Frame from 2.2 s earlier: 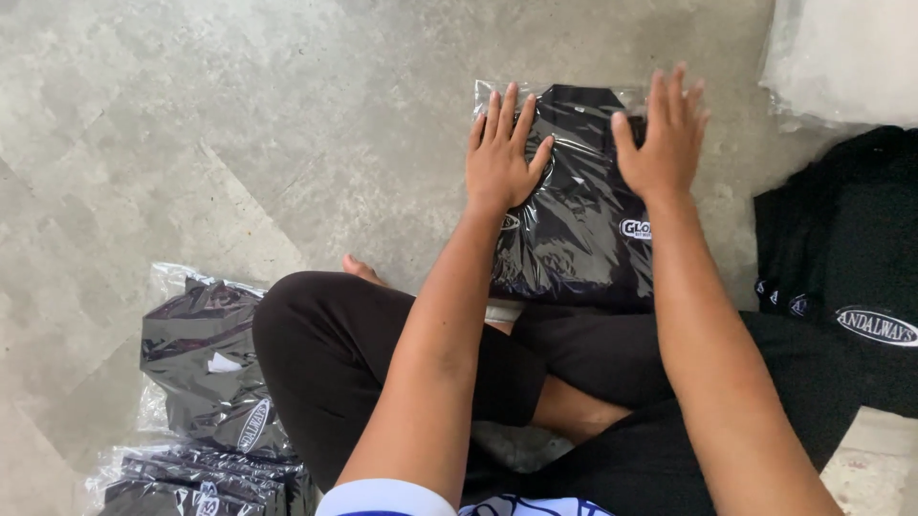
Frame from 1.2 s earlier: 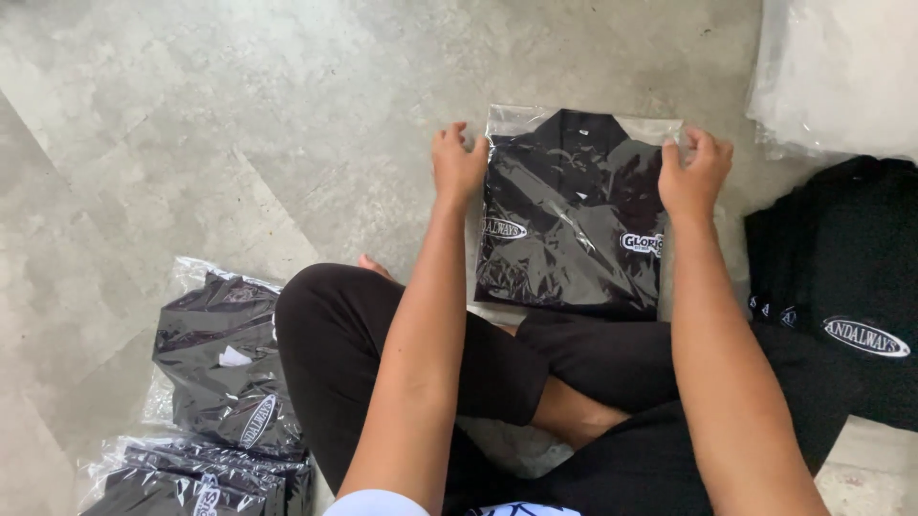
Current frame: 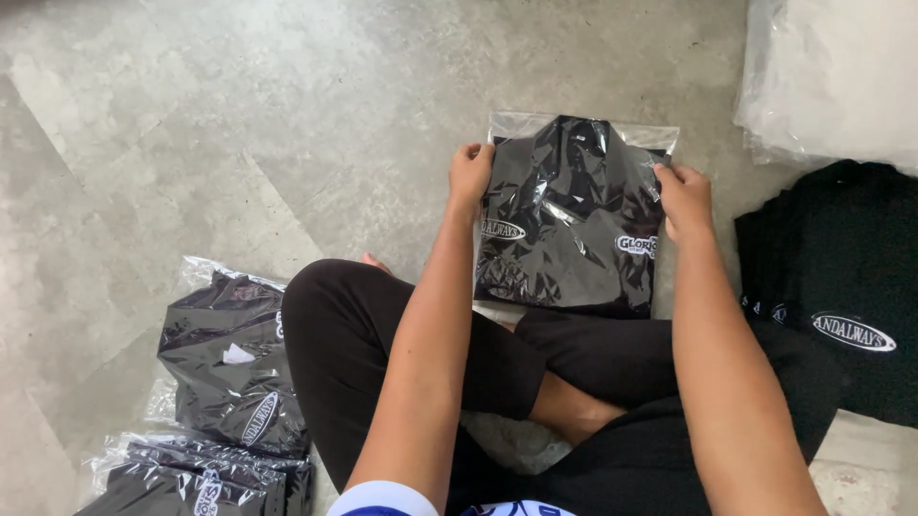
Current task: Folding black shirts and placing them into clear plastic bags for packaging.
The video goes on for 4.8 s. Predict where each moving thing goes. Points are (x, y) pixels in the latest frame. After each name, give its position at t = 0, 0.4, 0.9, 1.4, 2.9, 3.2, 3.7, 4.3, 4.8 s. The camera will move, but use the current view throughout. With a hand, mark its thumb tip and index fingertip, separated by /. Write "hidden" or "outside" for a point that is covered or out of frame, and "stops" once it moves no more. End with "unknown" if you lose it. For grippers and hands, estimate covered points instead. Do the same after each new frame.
black shirt in clear plastic bag: (571, 215) (570, 214) (571, 219) (572, 220) (578, 213) (576, 213) (574, 217) (513, 158) (223, 261)
left hand: (492, 144)/(482, 148) (497, 148)/(494, 152) (519, 159)/(511, 169) (517, 167)/(507, 171) (525, 157)/(519, 162) (525, 153)/(514, 162) (527, 165)/(506, 176) (447, 104)/(440, 99) (134, 285)/(158, 290)
right hand: (653, 165)/(653, 169) (655, 170)/(665, 171) (639, 177)/(647, 179) (640, 176)/(650, 180) (649, 167)/(653, 168) (637, 171)/(648, 183) (635, 174)/(655, 181) (578, 99)/(598, 120) (213, 172)/(227, 162)

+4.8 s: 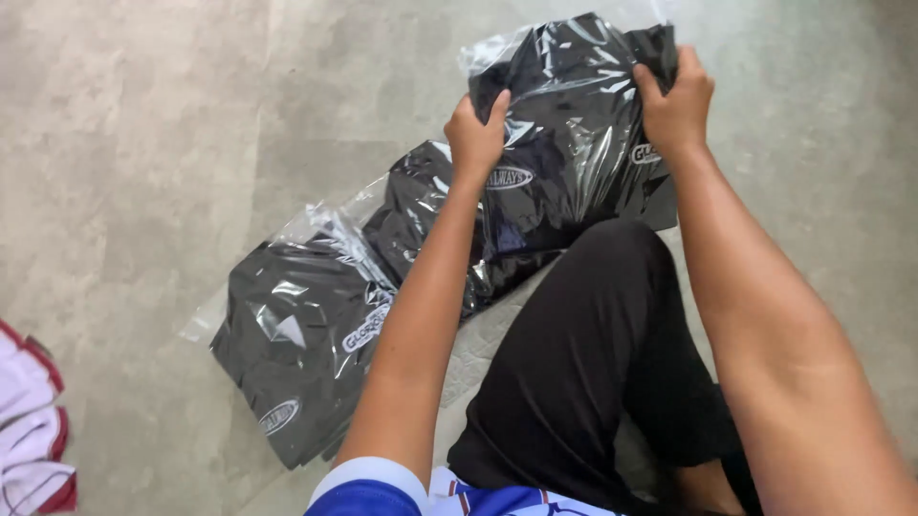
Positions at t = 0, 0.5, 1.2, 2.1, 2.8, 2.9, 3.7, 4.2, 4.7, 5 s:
black shirt in clear plastic bag: (574, 136) (454, 191) (439, 191) stops
left hand: (505, 93)/(495, 109) (393, 184)/(358, 197) (462, 260)/(419, 200) (428, 165)/(375, 149) (427, 167)/(379, 153) (428, 168)/(380, 154) (427, 169)/(383, 158) (427, 170)/(383, 159) (427, 170)/(382, 158) (420, 165)/(375, 151)
right hand: (640, 64)/(657, 67) (473, 125)/(494, 125) (467, 127)/(491, 132) (427, 154)/(428, 109) (431, 158)/(438, 115) (431, 160)/(437, 116) (432, 159)/(438, 121) (492, 100)/(505, 85) (449, 203)/(437, 148) (453, 209)/(447, 154)

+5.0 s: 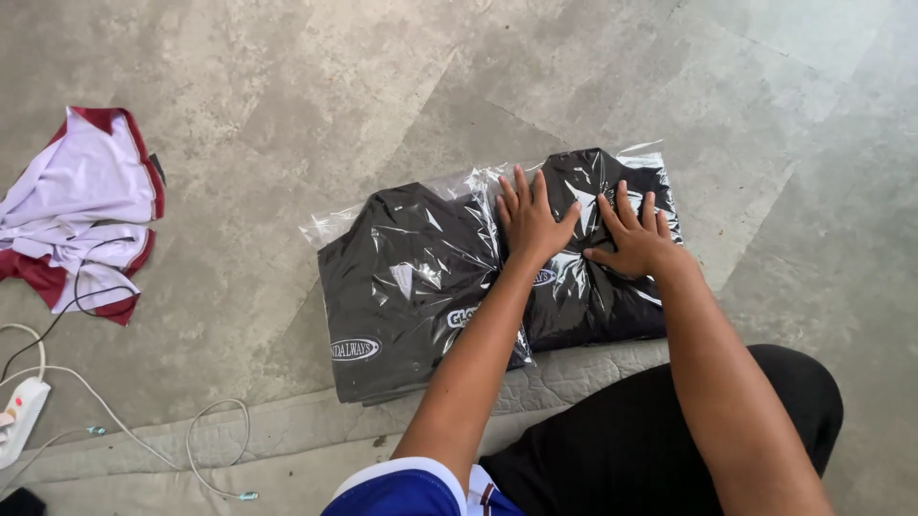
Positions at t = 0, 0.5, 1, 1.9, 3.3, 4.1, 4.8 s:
left hand: (581, 207)/(538, 173) (587, 313)/(570, 217) (584, 313)/(569, 217) (580, 311)/(568, 215) (577, 200)/(550, 168) stops
right hand: (584, 257)/(601, 201) (580, 257)/(599, 200) (579, 254)/(598, 199) (580, 248)/(596, 192) (583, 217)/(598, 177) (583, 218)/(597, 181) (584, 219)/(597, 185)

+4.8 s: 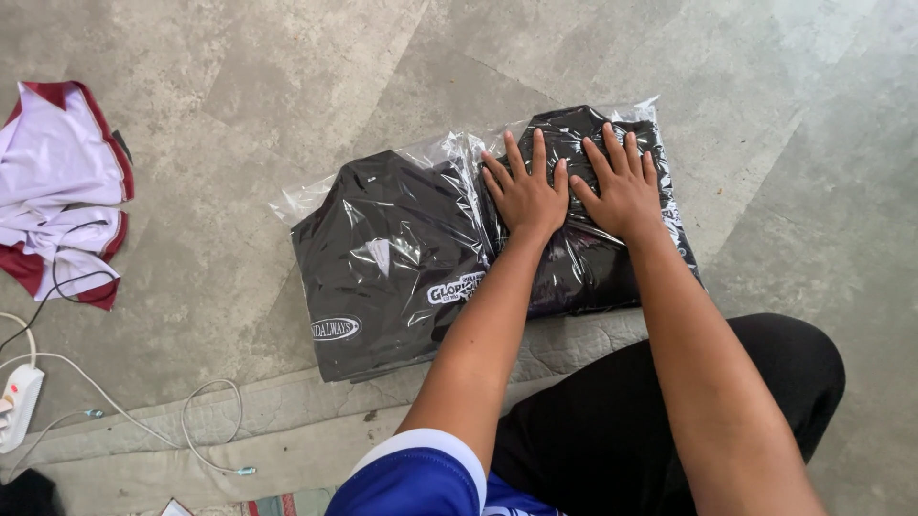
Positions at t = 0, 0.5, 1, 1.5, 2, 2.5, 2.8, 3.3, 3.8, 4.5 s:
left hand: (563, 163)/(536, 133) (561, 159)/(535, 133) (557, 163)/(533, 123) (565, 280)/(557, 186) (567, 278)/(558, 184) (560, 280)/(553, 186) (556, 281)/(552, 186) (558, 279)/(551, 185) (559, 280)/(552, 185) (567, 182)/(537, 146)
right hand: (571, 180)/(585, 142) (579, 175)/(593, 138) (586, 241)/(598, 175) (581, 240)/(595, 175) (583, 239)/(595, 172) (552, 243)/(583, 161) (551, 241)/(576, 164) (554, 240)/(577, 164) (556, 223)/(579, 163) (571, 198)/(589, 155)

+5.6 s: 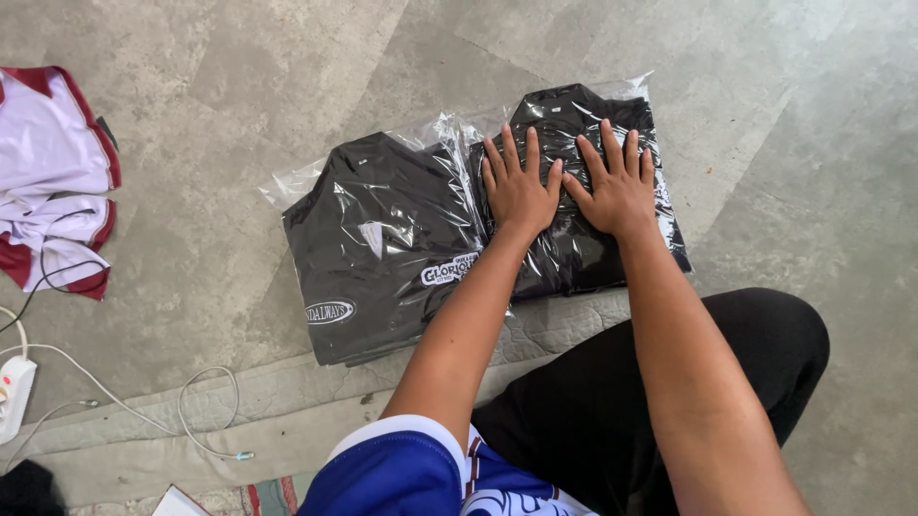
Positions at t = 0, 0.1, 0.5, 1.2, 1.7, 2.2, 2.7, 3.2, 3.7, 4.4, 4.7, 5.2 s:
left hand: (559, 163)/(530, 130) (559, 162)/(530, 131) (560, 143)/(538, 116) (894, 429)/outside outside outside outside outside outside outside outside outside
right hand: (562, 178)/(581, 140) (563, 178)/(580, 140) (586, 162)/(601, 127) (905, 446)/outside outside outside outside outside outside outside outside outside

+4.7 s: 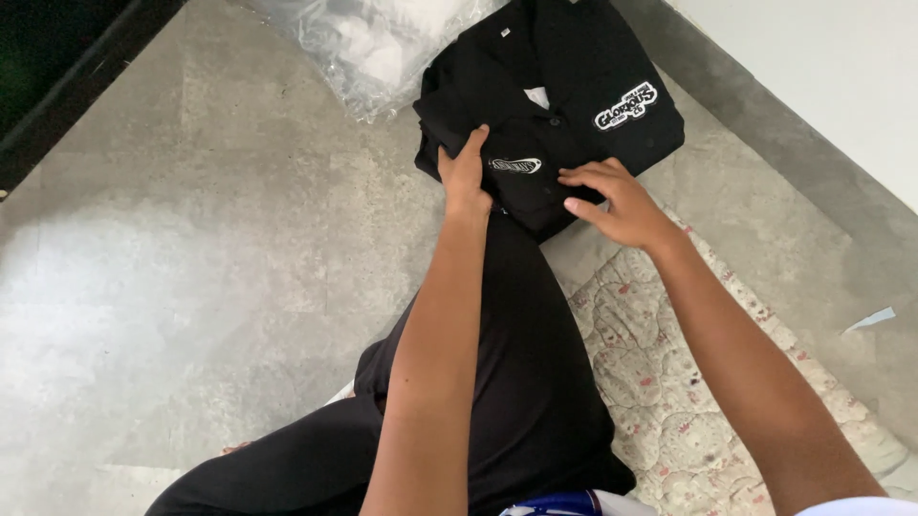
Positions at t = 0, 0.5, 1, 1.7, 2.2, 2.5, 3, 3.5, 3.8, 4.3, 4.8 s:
folded black button-up shirt: (551, 115) (551, 113) (566, 112) (583, 119) (562, 117) (556, 110) (560, 114) (556, 113) (548, 105) (530, 80) (392, 130)
left hand: (490, 116)/(453, 133) (490, 123)/(464, 125) (505, 123)/(508, 125) (534, 154)/(554, 152) (497, 130)/(474, 104) (476, 115)/(457, 118) (489, 123)/(461, 133) (489, 137)/(474, 131) (475, 134)/(462, 132) (452, 105)/(438, 93) (319, 158)/(309, 150)
right hand: (563, 203)/(561, 184) (609, 80)/(624, 50) (590, 57)/(613, 33) (596, 66)/outside (590, 53)/outside (590, 39)/outside (603, 60)/(623, 44) (595, 60)/(605, 26) (579, 47)/(579, 4) (563, 8)/outside (402, 80)/(409, 39)

